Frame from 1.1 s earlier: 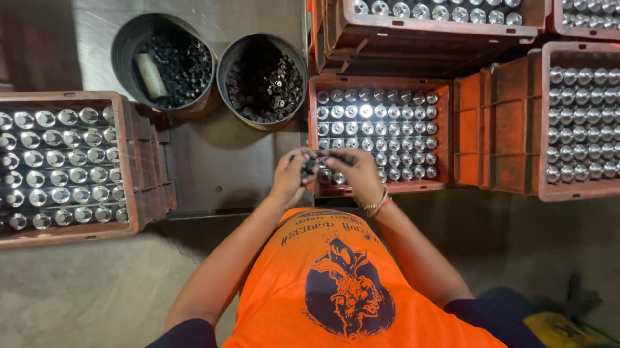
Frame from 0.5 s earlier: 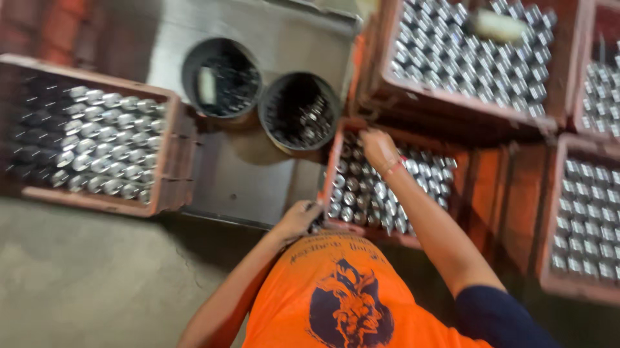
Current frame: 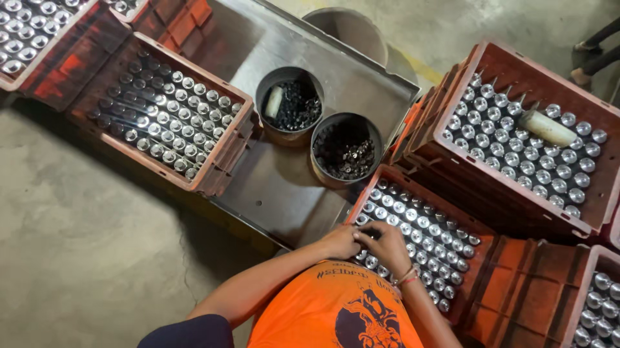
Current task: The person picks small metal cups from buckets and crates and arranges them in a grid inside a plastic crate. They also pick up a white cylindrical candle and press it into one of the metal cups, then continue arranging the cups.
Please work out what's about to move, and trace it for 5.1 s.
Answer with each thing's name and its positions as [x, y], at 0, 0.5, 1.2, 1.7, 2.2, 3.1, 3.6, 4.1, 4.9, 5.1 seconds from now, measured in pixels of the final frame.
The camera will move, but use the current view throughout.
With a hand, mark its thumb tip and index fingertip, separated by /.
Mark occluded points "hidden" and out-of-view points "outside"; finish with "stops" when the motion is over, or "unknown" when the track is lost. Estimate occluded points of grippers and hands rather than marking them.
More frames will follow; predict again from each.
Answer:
handful of small dark metal cups: hidden hidden [338, 261] [335, 258] [348, 249] [335, 251] [342, 248] [321, 245] [334, 258] [333, 266]
small dark metal cup: [371, 233] [414, 229] [390, 205] [390, 204] hidden hidden hidden hidden hidden hidden
small dark metal cup: hidden hidden hidden hidden hidden hidden [363, 252] [373, 243] hidden hidden
small dark metal cup: hidden hidden hidden hidden hidden hidden hidden hidden [353, 262] [368, 270]
left hand: [359, 245]/[357, 244] [371, 246]/[360, 256] [353, 253]/[354, 261] [350, 246]/[352, 254] [362, 232]/[365, 241] [345, 233]/[347, 241] [359, 245]/[354, 245] [337, 230]/[334, 243] [354, 248]/[348, 252] [350, 253]/[347, 260]
right hand: [356, 237]/[359, 229] [396, 220]/[397, 219] [385, 199]/[386, 194] [389, 205]/[387, 203] [375, 225]/[381, 212] [376, 218]/[380, 216] [356, 253]/[365, 241] [367, 236]/[373, 235] [345, 257]/[348, 256] [357, 262]/[360, 263]

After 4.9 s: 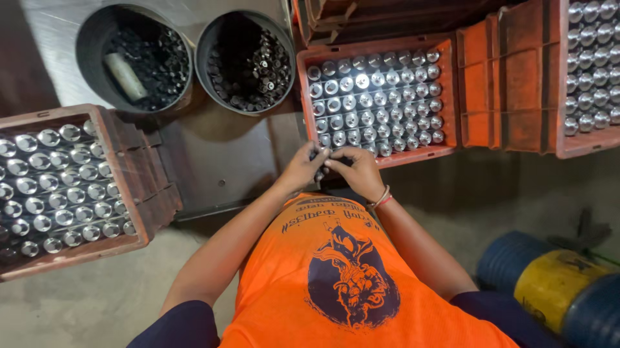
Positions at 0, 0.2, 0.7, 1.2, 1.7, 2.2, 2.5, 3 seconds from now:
handful of small dark metal cups: [319, 169] [323, 175] [309, 175] [318, 172] [322, 168] [307, 181] [315, 183] [335, 182]
small dark metal cup: [337, 160] [355, 155] [337, 139] hidden hidden hidden hidden hidden
small dark metal cup: hidden hidden hidden [338, 162] [366, 159] [338, 159] hidden hidden
left hand: [329, 147]/[327, 154] [329, 153]/[331, 160] [312, 159]/[315, 160] [326, 150]/[327, 153] [326, 150]/[330, 156] [314, 161]/[315, 170] [325, 164]/[323, 177] [342, 183]/[339, 182]
right hand: [327, 163]/[329, 158] [341, 156]/[343, 154] [335, 143]/[340, 136] [328, 164]/[330, 151] [356, 159]/[357, 151] [344, 156]/[343, 154] [340, 155]/[340, 154] [348, 172]/[346, 164]

